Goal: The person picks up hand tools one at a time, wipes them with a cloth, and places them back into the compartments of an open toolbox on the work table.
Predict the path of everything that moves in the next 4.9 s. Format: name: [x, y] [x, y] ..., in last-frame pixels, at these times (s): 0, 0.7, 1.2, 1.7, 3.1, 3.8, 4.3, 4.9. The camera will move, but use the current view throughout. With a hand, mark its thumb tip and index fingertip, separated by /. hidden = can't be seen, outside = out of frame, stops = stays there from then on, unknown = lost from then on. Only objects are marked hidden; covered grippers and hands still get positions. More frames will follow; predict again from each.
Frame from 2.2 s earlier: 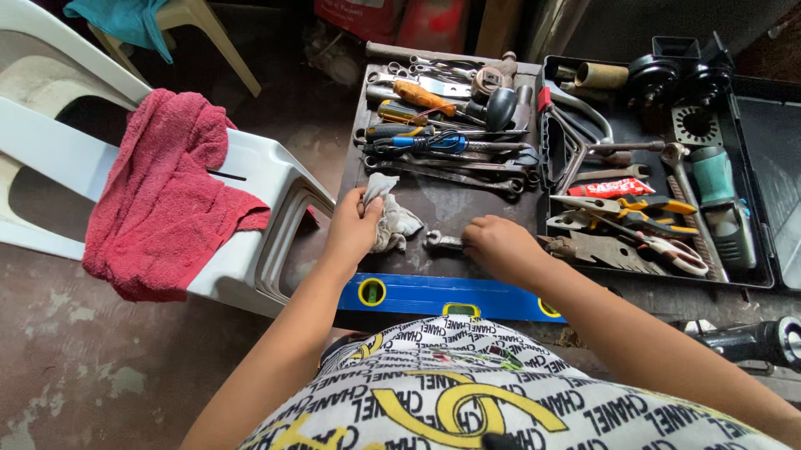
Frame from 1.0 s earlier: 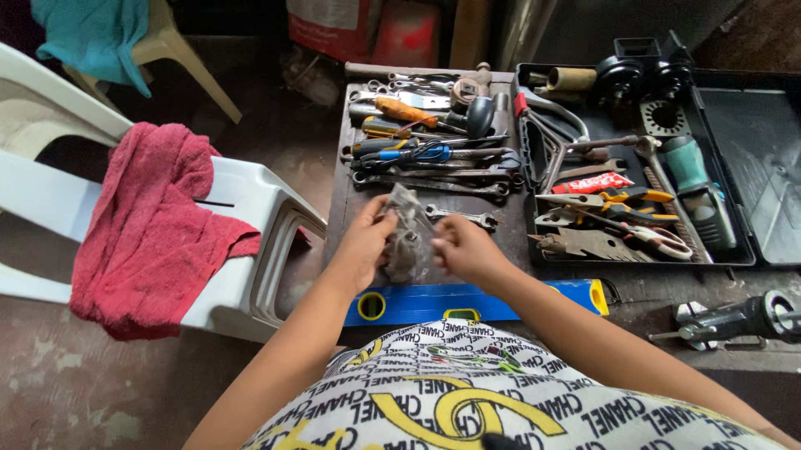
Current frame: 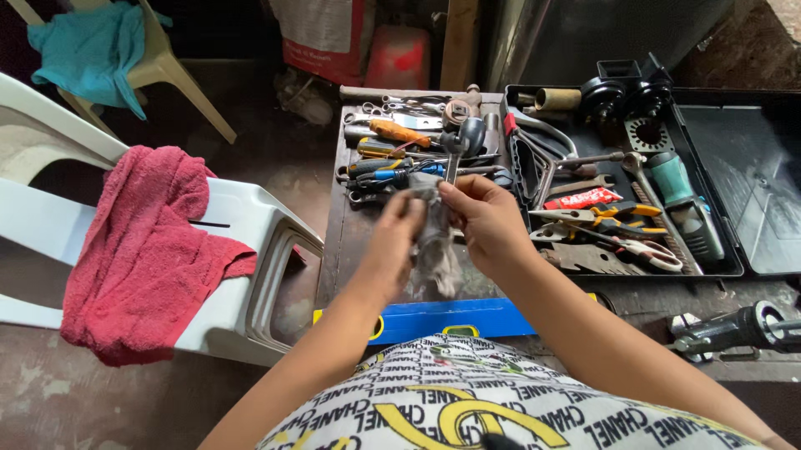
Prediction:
dirty white cloth: [434, 238] [429, 266] [412, 261] [405, 251] [393, 248] [369, 246] [391, 223] [428, 228]
short silver open-end wrench: [451, 172] [467, 186] [603, 127] [588, 171] [585, 184] stops
short silver open-end wrench: [456, 231] [456, 231] [456, 231] [456, 231] [453, 232] [454, 237] [424, 227] [441, 230]
left hand: [417, 207]/[425, 198] [437, 212]/[448, 232] [415, 214]/[422, 226] [397, 217]/[405, 224] [377, 220]/[390, 216] [348, 224]/[369, 213] [382, 214]/[384, 192] [420, 207]/[431, 193]
right hand: [443, 190]/[445, 193] [462, 186]/[471, 190] [591, 127]/[577, 134] [594, 183]/[591, 174] [466, 242]/[466, 233] [453, 242]/[453, 226] [427, 230]/[426, 220] [439, 240]/[438, 248]

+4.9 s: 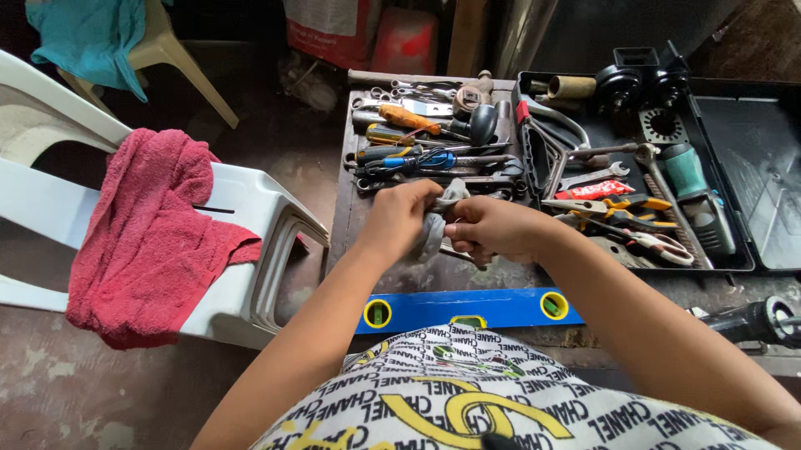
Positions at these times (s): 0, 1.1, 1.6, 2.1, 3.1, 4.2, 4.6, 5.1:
dirty white cloth: [437, 219] [451, 212] [460, 242] [465, 225] [438, 240] [401, 218] [416, 218] [422, 217]
short silver open-end wrench: [448, 220] [513, 165] [495, 176] [495, 181] [460, 179] [619, 158] [599, 171] [600, 170]
left hand: [429, 197]/[442, 183] [445, 205]/[455, 200] [470, 199]/[466, 198] [473, 193]/[455, 204] [444, 204]/[439, 205] [387, 183]/[393, 190] [405, 185]/[410, 193] [409, 182]/[415, 191]
right hand: [448, 230]/[446, 238] [512, 158]/[512, 165] [500, 172]/[495, 182] [502, 170]/[497, 177] [467, 168]/[466, 176] [621, 163]/[620, 155] [594, 180]/[591, 171] [589, 162]/[576, 151]

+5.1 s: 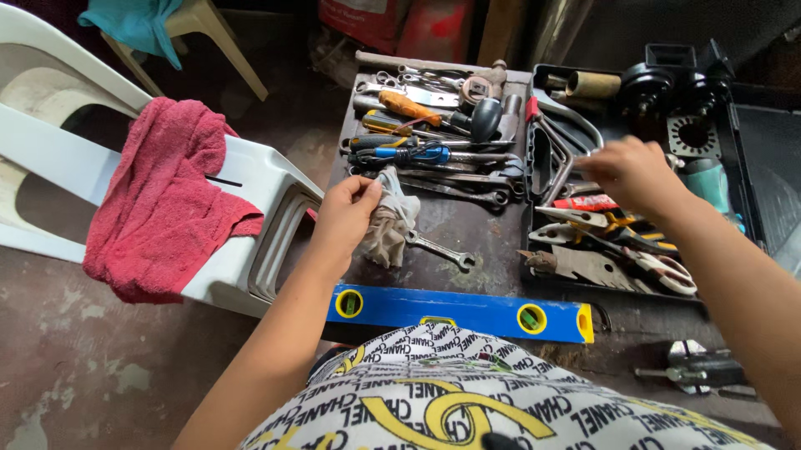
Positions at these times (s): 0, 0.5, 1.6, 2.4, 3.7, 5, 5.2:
dirty white cloth: [389, 221] [367, 222] [395, 227] [427, 238] [421, 223] [386, 228] [388, 227]
short silver open-end wrench: [441, 250] [428, 249] [422, 231] [460, 192] [433, 211] [613, 167] [609, 173]
left hand: [378, 184]/[386, 193] [354, 189]/[364, 189] [394, 209]/[396, 204] [423, 224]/[422, 210] [420, 233]/[417, 214] [376, 208]/[373, 206] [377, 208]/[373, 205]
right hand: [588, 177]/[576, 163] [432, 262]/[434, 252] [424, 252]/[419, 246] [440, 191]/[440, 193] [437, 206]/[435, 214] [623, 180]/[617, 167] [620, 182]/[613, 172]

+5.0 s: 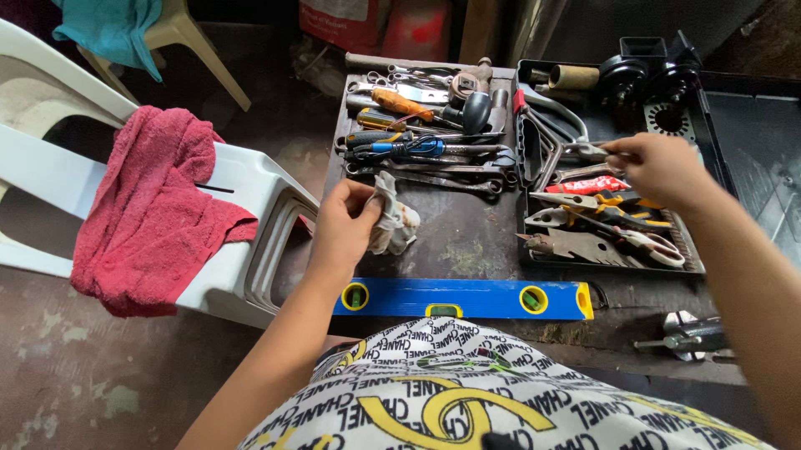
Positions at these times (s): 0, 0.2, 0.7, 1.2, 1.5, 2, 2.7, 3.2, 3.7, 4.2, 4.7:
dirty white cloth: [392, 217] [394, 216] [390, 216] [391, 213] [384, 213] [385, 214] [390, 209] [355, 218] [345, 203] [420, 168] [464, 195]
short silver open-end wrench: [598, 151] [593, 159] [575, 172] [581, 174] [580, 170] [578, 171] [588, 165] stops
blue soldering iron with wrapped cord: [421, 146] [421, 146] [421, 146] [421, 146] [421, 146] [421, 146] [421, 146] [423, 150] [437, 179] [440, 165] [480, 192]
left hand: [381, 198]/[378, 196] [382, 198]/[378, 196] [376, 197]/[372, 194] [376, 196]/[373, 193] [371, 197]/[367, 194] [371, 198]/[367, 195] [382, 187]/[377, 177] [341, 197]/[345, 187] [325, 179]/[326, 164] [412, 149]/[425, 145] [471, 198]/[478, 170]
right hand: [608, 162]/[601, 151] [605, 167]/[597, 158] [591, 177]/[571, 164] [586, 177]/[580, 169] [586, 169]/[584, 162] [578, 179]/[571, 172] [584, 149]/[584, 140] [423, 164]/[415, 129] [454, 177]/[417, 168] [433, 207]/[426, 165] [489, 160]/[474, 151]

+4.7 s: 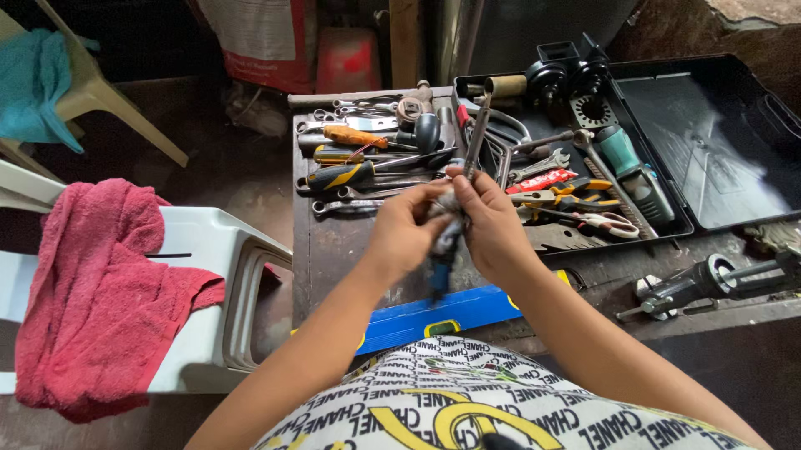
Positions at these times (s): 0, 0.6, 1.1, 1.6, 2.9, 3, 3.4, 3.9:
dirty white cloth: [444, 212] [457, 237] [440, 235] [418, 244] [418, 236] [419, 237] [418, 241] [413, 245]
blue soldering iron with wrapped cord: [456, 206] [501, 177] [662, 130] [609, 168] [608, 164] [608, 164] [613, 163] [727, 85]
left hand: [452, 214]/[453, 186] [467, 243]/[462, 218] [447, 230]/[443, 212] [419, 235]/[415, 217] [422, 227]/[420, 211] [423, 228]/[421, 212] [424, 227]/[422, 214] [418, 230]/[414, 215]
right hand: [464, 177]/[447, 170] [521, 140]/[503, 140] [630, 142]/[649, 107] [624, 181]/[632, 162] [689, 122]/[694, 108] [643, 148]/[649, 130] [633, 186]/[632, 165] [707, 128]/[729, 117]

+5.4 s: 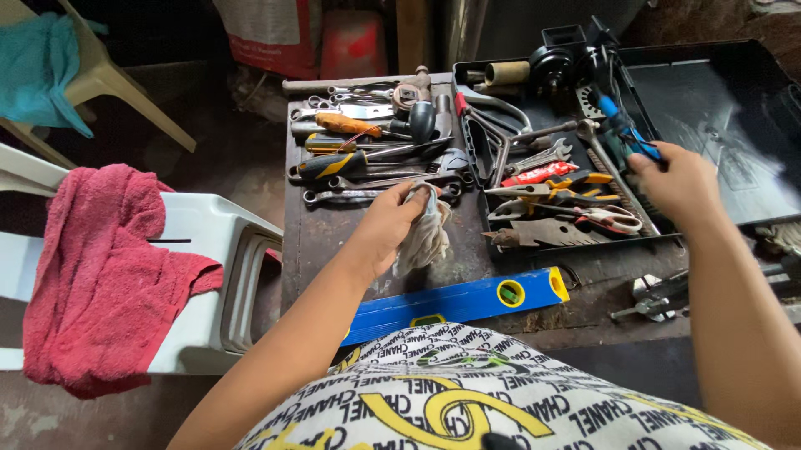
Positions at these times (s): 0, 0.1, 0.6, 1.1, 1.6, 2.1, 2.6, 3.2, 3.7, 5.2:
dirty white cloth: [424, 231] [420, 234] [392, 249] [405, 239] [401, 241] [391, 244] [390, 245] [351, 257] [333, 266] [387, 267]
blue soldering iron with wrapped cord: [617, 121] [613, 136] [605, 160] [610, 155] [617, 137] [600, 138] [599, 137] [585, 142] [592, 155] [592, 155]
long double-ended ring wrench: [376, 194] [376, 194] [376, 194] [376, 194] [376, 194] [376, 194] [376, 194] [376, 194] [365, 198] [438, 245]
left hand: [428, 187]/[441, 193] [421, 191]/[435, 198] [390, 208]/[404, 212] [402, 199]/[416, 205] [397, 200]/[409, 206] [386, 202]/[399, 207] [382, 205]/[396, 210] [308, 219]/[328, 219] [303, 235]/[315, 229] [404, 249]/[402, 244]
right hand: [636, 161]/[642, 154] [635, 162]/[642, 155] [631, 184]/[636, 181] [644, 175]/[646, 173] [652, 160]/[650, 158] [635, 166]/[637, 164] [615, 169]/[611, 154] [598, 161]/[599, 142] [397, 212]/[384, 196] [476, 244]/[480, 233]

